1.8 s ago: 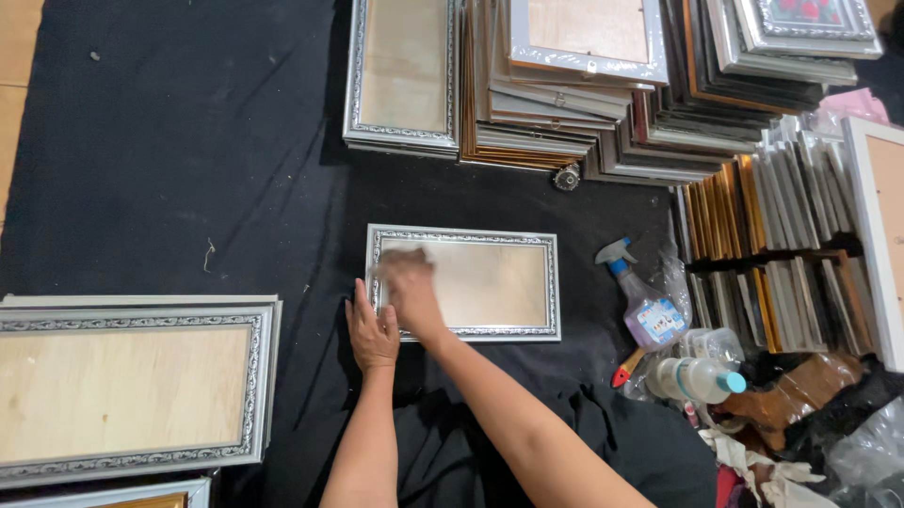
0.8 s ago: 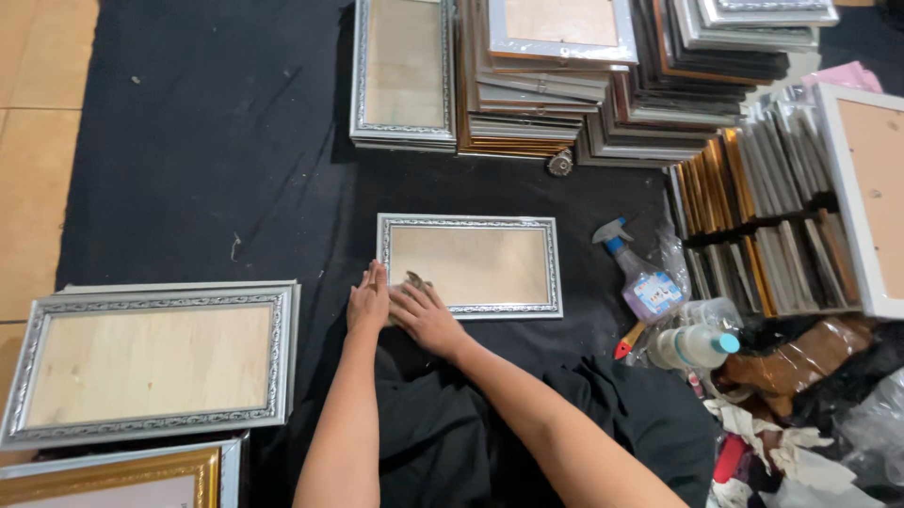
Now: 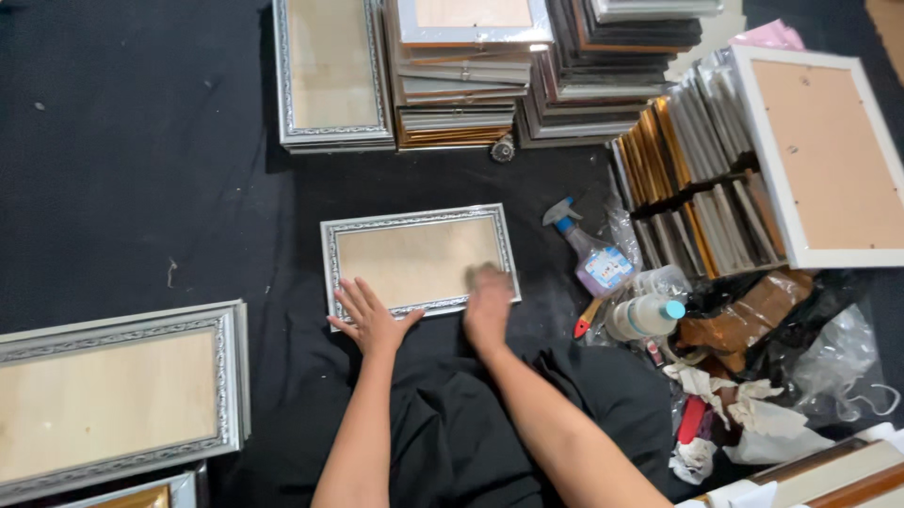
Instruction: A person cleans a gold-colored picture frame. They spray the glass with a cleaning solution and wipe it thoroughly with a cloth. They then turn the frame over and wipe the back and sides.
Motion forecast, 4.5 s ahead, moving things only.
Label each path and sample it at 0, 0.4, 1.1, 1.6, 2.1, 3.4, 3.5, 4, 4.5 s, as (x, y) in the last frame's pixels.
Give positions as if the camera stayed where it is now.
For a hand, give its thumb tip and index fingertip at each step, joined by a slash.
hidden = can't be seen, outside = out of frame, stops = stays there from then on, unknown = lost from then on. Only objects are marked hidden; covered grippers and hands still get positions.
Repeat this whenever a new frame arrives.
grey-brown wiping cloth: (486, 277) (498, 274) (493, 234) (483, 207) (463, 242) (409, 270) (407, 228) (391, 291) (350, 256)
left hand: (421, 314)/(359, 280) (418, 309)/(356, 280) (417, 307)/(359, 276) (418, 308)/(362, 276) (419, 306)/(363, 275) (415, 316)/(369, 275) (416, 315)/(369, 275) (390, 332)/(325, 287) (381, 323)/(324, 290)
right hand: (472, 284)/(480, 265) (494, 290)/(506, 267) (481, 249)/(486, 223) (479, 213)/(479, 196) (464, 257)/(453, 234) (410, 293)/(395, 276) (403, 243)/(392, 223) (388, 319)/(370, 301) (340, 282)/(326, 259)

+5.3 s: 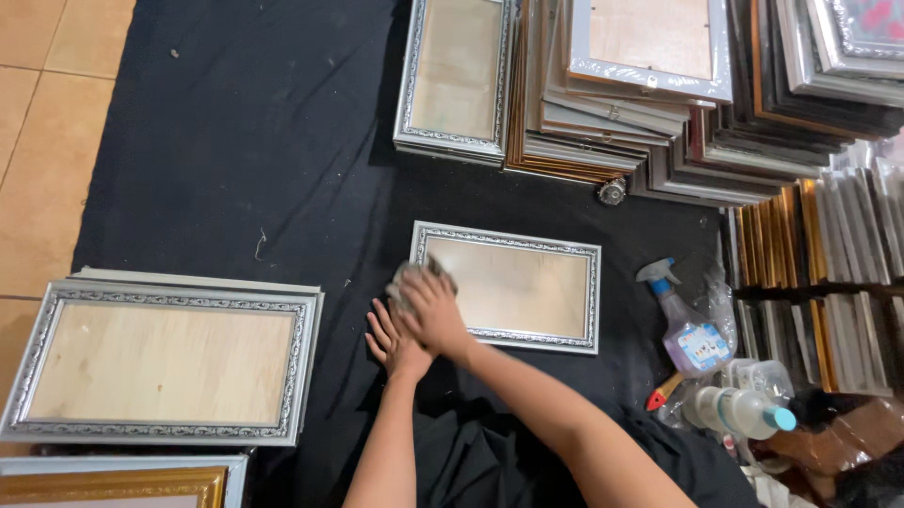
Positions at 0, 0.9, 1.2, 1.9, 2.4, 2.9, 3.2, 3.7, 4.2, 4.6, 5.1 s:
grey-brown wiping cloth: (417, 281) (572, 244) (592, 264) (430, 283) (550, 308) (459, 322) (575, 337) (429, 314) (606, 335) (586, 267) (603, 298)
left hand: (442, 336)/(393, 300) (450, 335)/(404, 293) (451, 336)/(406, 293) (443, 343)/(397, 299) (441, 347)/(395, 300) (442, 348)/(403, 299) (446, 344)/(408, 293) (403, 310)/(410, 295) (425, 324)/(411, 293) (467, 348)/(414, 298) (467, 352)/(401, 306)
right hand: (396, 312)/(397, 288) (562, 255)/(568, 237) (578, 267)/(601, 257) (417, 310)/(402, 295) (528, 320)/(533, 295) (454, 352)/(437, 337) (575, 358)/(560, 350) (414, 348)/(405, 339) (616, 357)/(593, 330) (571, 277)/(584, 247) (601, 304)/(607, 287)

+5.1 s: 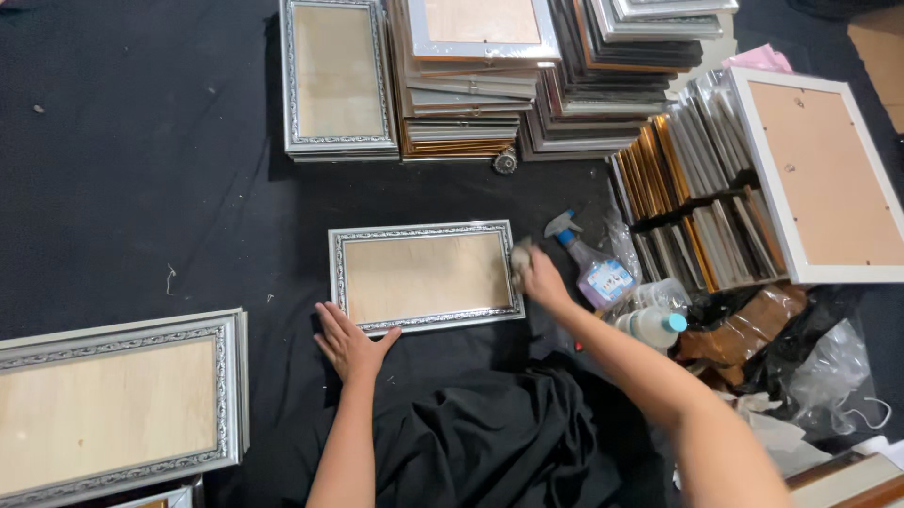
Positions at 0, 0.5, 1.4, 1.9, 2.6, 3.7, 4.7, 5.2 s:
grey-brown wiping cloth: (523, 258) (434, 221) (357, 298) (336, 260) (391, 264) (477, 268) (500, 275) (510, 247)
left hand: (402, 333)/(328, 303) (397, 338)/(330, 304) (402, 312)/(385, 286) (360, 267)/(350, 245) (412, 286)/(422, 270) (488, 287)/(500, 267) (506, 295)/(513, 273) (515, 265)/(523, 249)
right hand: (521, 263)/(524, 247) (422, 239)/(416, 216) (504, 282)/(505, 261) (509, 276)/(513, 255) (502, 273)/(514, 255) (501, 274)/(512, 256) (524, 264)/(522, 254) (531, 259)/(526, 248)

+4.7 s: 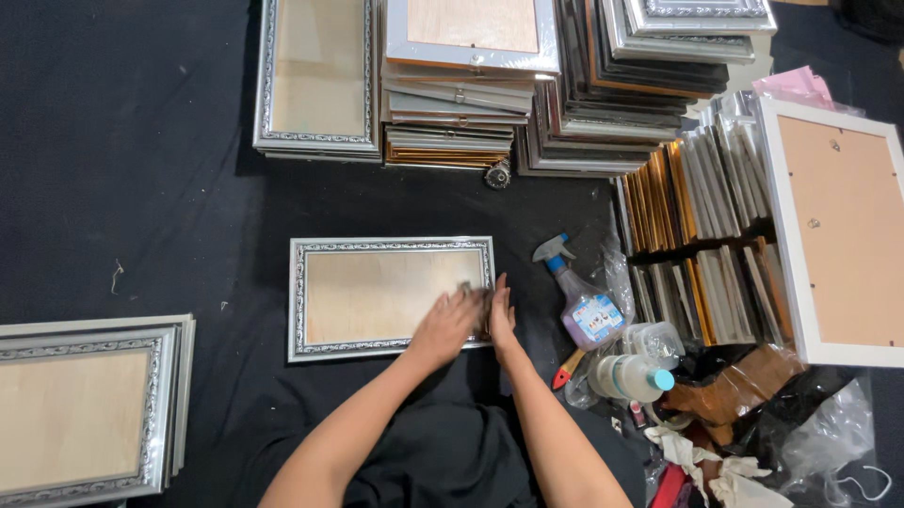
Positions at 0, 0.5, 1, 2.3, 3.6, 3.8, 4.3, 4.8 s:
silver ornate picture frame: (393, 296) (393, 296) (393, 296) (393, 296) (393, 296) (393, 296) (393, 296) (401, 314)
grey-brown wiping cloth: (472, 301) (486, 271) (420, 333) (307, 250) (297, 301) (387, 327) (434, 317) (428, 329)
left hand: (476, 323)/(487, 300) (489, 291)/(500, 274) (411, 351)/(428, 337) (325, 253)/(316, 236) (308, 321)/(309, 300) (399, 353)/(414, 326) (327, 313)/(296, 289) (295, 268)/(298, 274)
right hand: (503, 288)/(504, 274) (511, 282)/(509, 267) (503, 287)/(510, 271) (483, 292)/(496, 275) (481, 291)/(490, 274) (481, 292)/(490, 275) (403, 343)/(426, 302) (419, 348)/(416, 327)

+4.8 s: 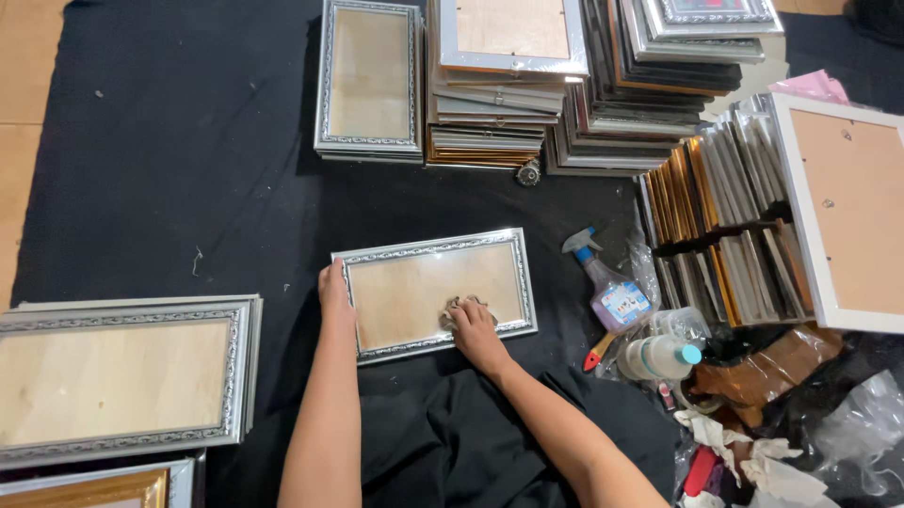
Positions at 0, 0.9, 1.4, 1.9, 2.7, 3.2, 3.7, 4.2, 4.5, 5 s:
grey-brown wiping cloth: (460, 312) (372, 244) (403, 236) (439, 242) (545, 274) (560, 246) (534, 314) (557, 247) (530, 311) (560, 256)
left hand: (343, 253)/(345, 260) (314, 253)/(345, 254) (317, 254)/(347, 255) (314, 255)/(349, 258) (324, 253)/(350, 256) (326, 257)/(353, 261) stops
right hand: (452, 329)/(449, 309) (373, 251)/(364, 230) (395, 243)/(400, 238) (426, 260)/(417, 236) (550, 271)/(568, 264) (574, 238)/(581, 237) (564, 303)/(557, 309) (571, 239)/(574, 236) (559, 299)/(555, 306) (584, 251)/(578, 257)

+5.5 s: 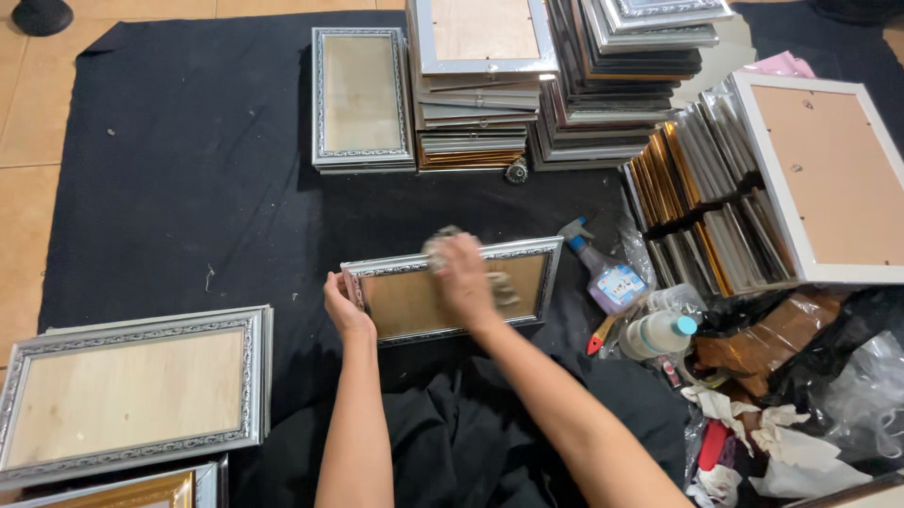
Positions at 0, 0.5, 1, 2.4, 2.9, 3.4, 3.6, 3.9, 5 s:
grey-brown wiping cloth: (452, 254) (418, 279) (510, 279) (524, 274) (553, 277) (554, 243) (547, 301) (562, 231) (579, 247)
right hand: (438, 269)/(439, 248) (419, 269)/(406, 249) (517, 243)/(525, 231) (538, 253)/(538, 231) (560, 283)/(564, 275) (567, 250)/(570, 242) (559, 302)/(556, 303) (576, 236)/(571, 231) (593, 256)/(593, 244)

